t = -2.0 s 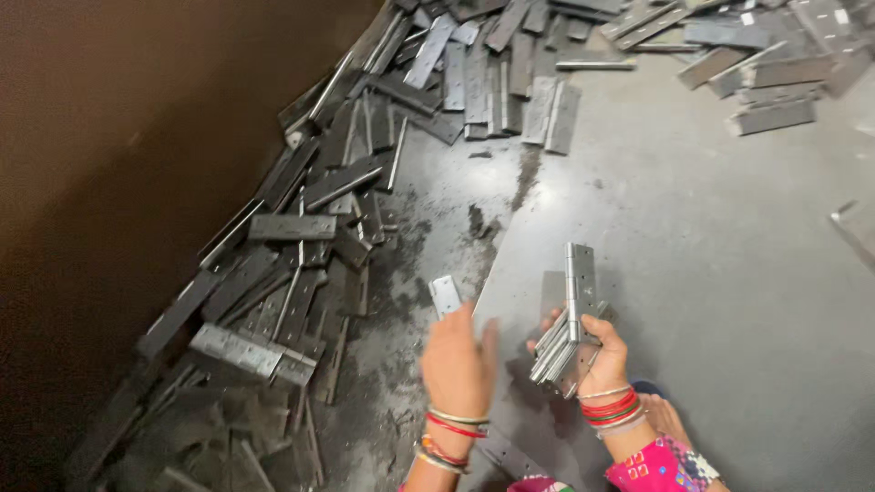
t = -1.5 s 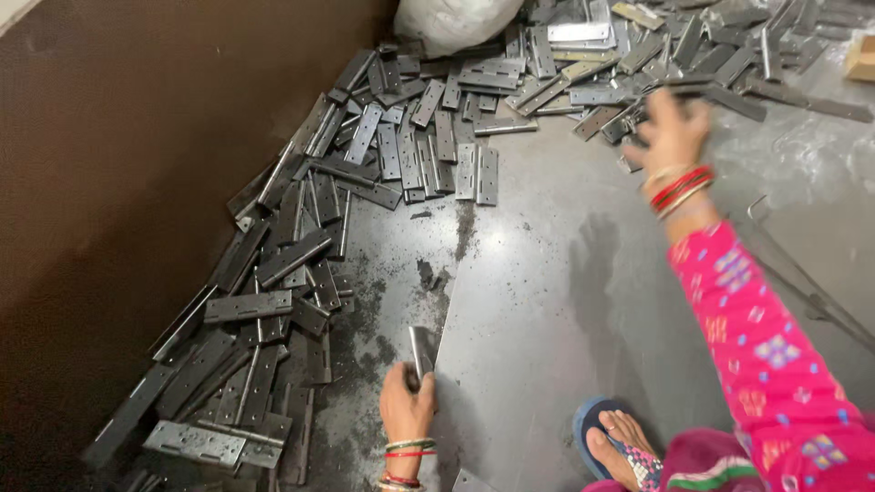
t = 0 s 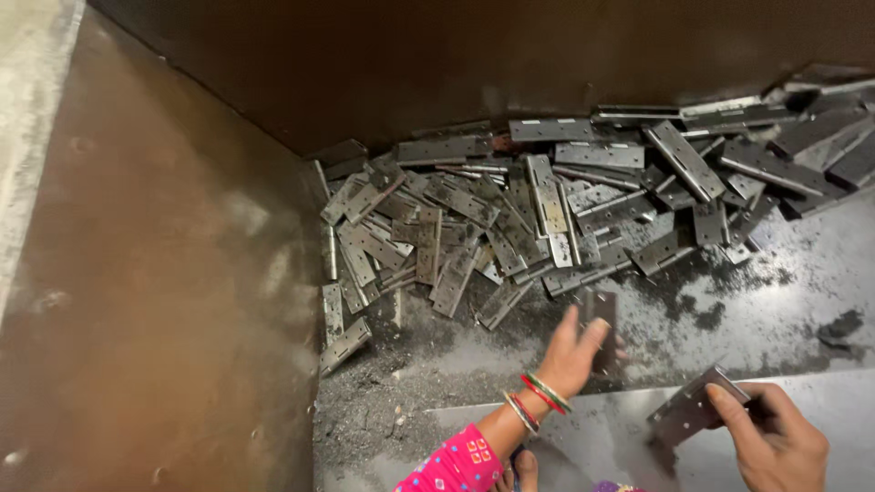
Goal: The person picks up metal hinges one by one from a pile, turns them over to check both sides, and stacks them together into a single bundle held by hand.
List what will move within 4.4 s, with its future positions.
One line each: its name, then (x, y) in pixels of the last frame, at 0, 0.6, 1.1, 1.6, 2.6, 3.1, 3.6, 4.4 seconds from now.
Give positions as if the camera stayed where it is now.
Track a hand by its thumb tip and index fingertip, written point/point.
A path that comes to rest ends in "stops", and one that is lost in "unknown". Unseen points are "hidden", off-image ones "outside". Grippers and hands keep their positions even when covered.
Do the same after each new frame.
stack of metal hinges: hidden (633, 353) (623, 367) (612, 380) (596, 366) (609, 378) (605, 376) (610, 383)
metal hinge: hidden hidden hidden hidden hidden (456, 254) (434, 285) hidden
left hand: (608, 329)/(610, 314) (616, 348)/(607, 342) (617, 349)/(577, 320) (456, 259)/(427, 242) (520, 296)/(523, 286) (458, 275)/(443, 254) (422, 292)/(416, 277) (485, 259)/(504, 232)
right hand: (707, 395)/(711, 388) (635, 355)/(622, 345) (664, 336)/(623, 327) (611, 356)/(603, 348) (586, 351)/(587, 331) (597, 368)/(593, 343) (593, 368)/(589, 342) (596, 359)/(589, 338)

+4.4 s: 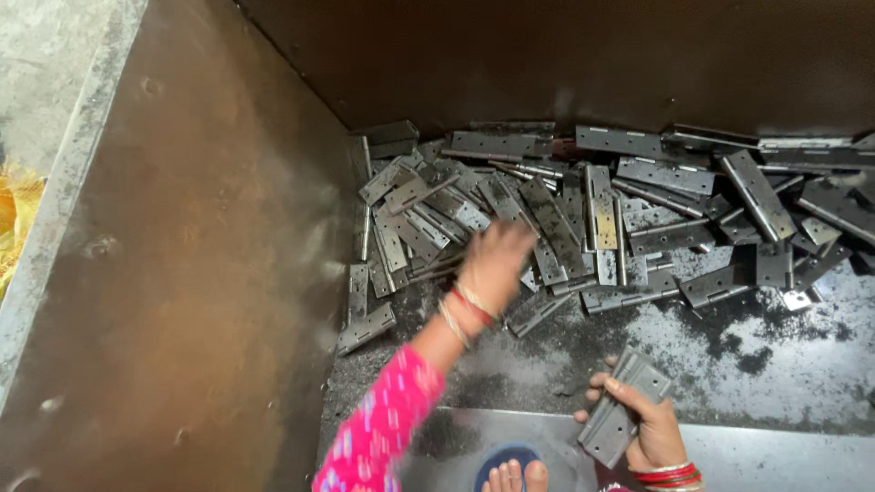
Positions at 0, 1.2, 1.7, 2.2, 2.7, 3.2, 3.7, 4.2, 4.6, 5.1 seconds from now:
metal hinge: (505, 204) (453, 256) hidden hidden hidden hidden hidden hidden hidden hidden
metal hinge: hidden hidden hidden (485, 238) (462, 267) (610, 394) hidden hidden hidden hidden
metal hinge: (493, 277) (493, 277) (493, 277) (493, 277) (493, 277) (493, 277) (498, 269) (491, 282) (491, 294) (590, 356)
left hand: (515, 262)/(540, 238) (468, 268)/(457, 259) (523, 280)/(504, 264) (486, 248)/(480, 226) (448, 270)/(441, 261) (593, 365)/(587, 359) (503, 297)/(481, 278) (485, 286)/(480, 283) (489, 292)/(489, 295) (584, 351)/(579, 348)
right hand: (613, 381)/(607, 358) (618, 380)/(611, 362) (627, 386)/(618, 364) (609, 387)/(602, 366) (615, 386)/(607, 365) (635, 388)/(617, 368) (615, 393)/(606, 373) (618, 393)/(610, 378) (620, 390)/(610, 372) (639, 386)/(632, 367)

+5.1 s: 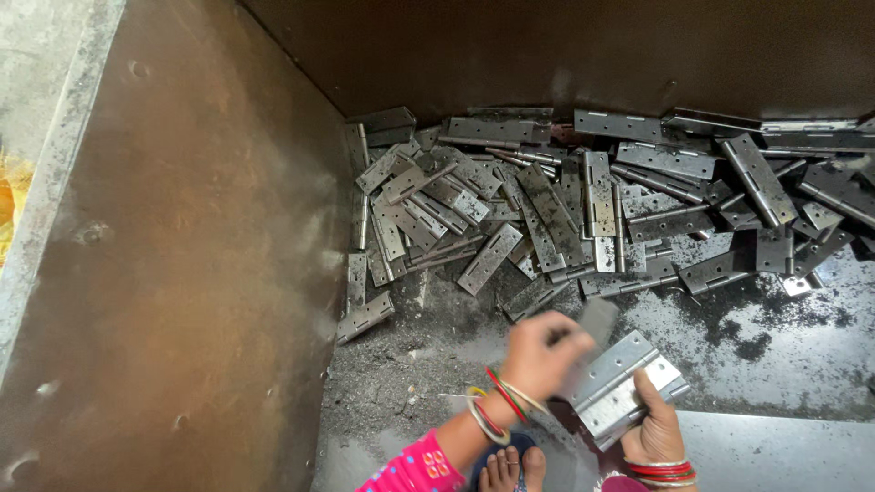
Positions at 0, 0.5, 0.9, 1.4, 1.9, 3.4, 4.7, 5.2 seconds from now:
stack of metal hinges: (625, 390) (621, 403) (614, 405) (621, 402) (634, 387) (617, 395) (612, 398) (598, 403)
metal hinge: (489, 258) (500, 246) (498, 244) (447, 248) (543, 303) hidden hidden hidden
metal hinge: (365, 317) (365, 317) (365, 317) (365, 317) (365, 317) (423, 274) hidden hidden
left hand: (584, 339)/(578, 335) (510, 268)/(493, 246) (491, 246)/(485, 232) (437, 257)/(431, 251) (553, 324)/(553, 311) (418, 297)/(406, 288) (375, 286)/(359, 277) (362, 276)/(355, 271)
right hand: (638, 373)/(632, 355) (635, 394)/(625, 360) (624, 391)/(612, 373) (633, 387)/(622, 368) (661, 368)/(649, 345) (632, 384)/(623, 362) (626, 386)/(611, 355) (613, 393)/(597, 368)

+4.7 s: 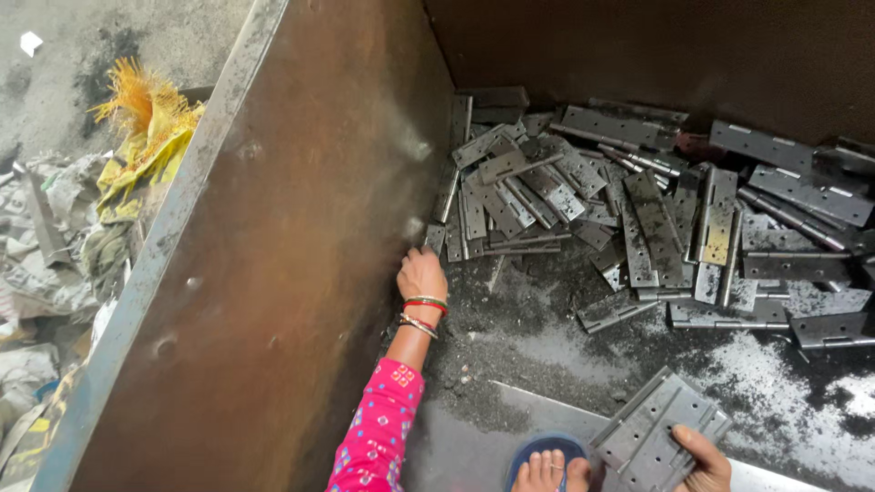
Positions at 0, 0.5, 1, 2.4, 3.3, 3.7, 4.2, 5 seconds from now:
stack of metal hinges: (659, 433) (641, 434) (648, 440) outside hidden hidden hidden hidden
metal hinge: (432, 243) (434, 246) (493, 281) hidden hidden hidden hidden hidden
thick bundle of metal hinges: hidden hidden hidden hidden hidden (677, 275) (731, 320) (702, 319)
left hand: (439, 261)/(425, 249) (431, 248)/(425, 242) (498, 287)/(493, 277) (620, 356)/(634, 338) (630, 245)/(600, 227) (646, 244)/(610, 217) (671, 259)/(618, 216) (691, 313)/(688, 274)
right hand: (679, 425)/(669, 389) (662, 428)/(649, 398) (664, 429)/(642, 404) unknown

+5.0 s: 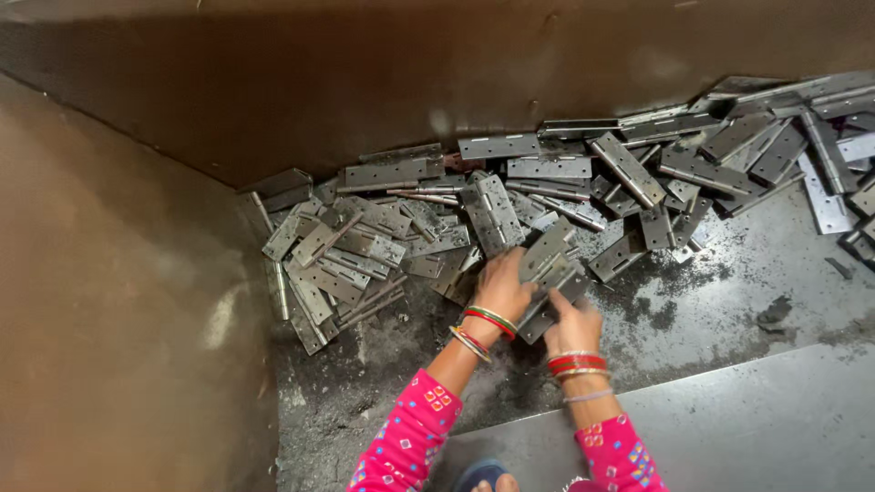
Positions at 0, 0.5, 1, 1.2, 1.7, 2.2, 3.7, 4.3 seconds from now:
thick bundle of metal hinges: (550, 280) (543, 296) (545, 296) (541, 297) (531, 299) (518, 323) (670, 411) (650, 357)
left hand: (539, 280)/(522, 250) (501, 231)/(488, 216) (549, 292)/(509, 234) (548, 297)/(503, 229) (538, 310)/(509, 261) (530, 331)/(512, 291) (664, 448)/(638, 327) (627, 372)/(648, 337)
right hand: (548, 286)/(552, 274) (559, 299)/(563, 288) (574, 293)/(566, 294) (570, 292)/(561, 292) (552, 294)/(549, 291) (524, 317)/(534, 291) (659, 458)/(755, 372) (624, 379)/(676, 335)

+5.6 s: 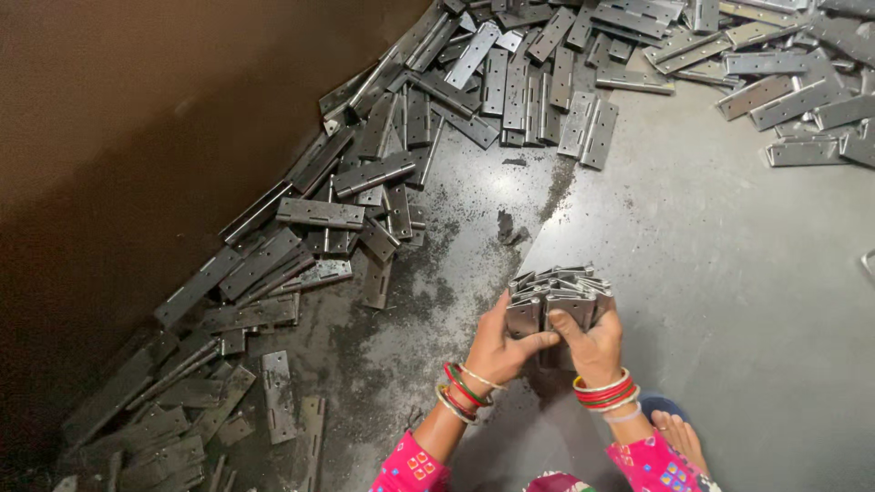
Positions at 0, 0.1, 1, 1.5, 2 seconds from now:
thick bundle of metal hinges: (556, 299) (591, 301) (589, 307) (586, 326) (613, 325)
left hand: (560, 337)/(543, 287) (575, 346)/(559, 290) (559, 319)/(560, 285) (564, 343)/(576, 287) (582, 351)/(573, 321)
right hand: (558, 313)/(575, 283) (587, 324)/(610, 283) (578, 327)/(599, 290) (568, 350)/(589, 288) (587, 347)/(605, 316)

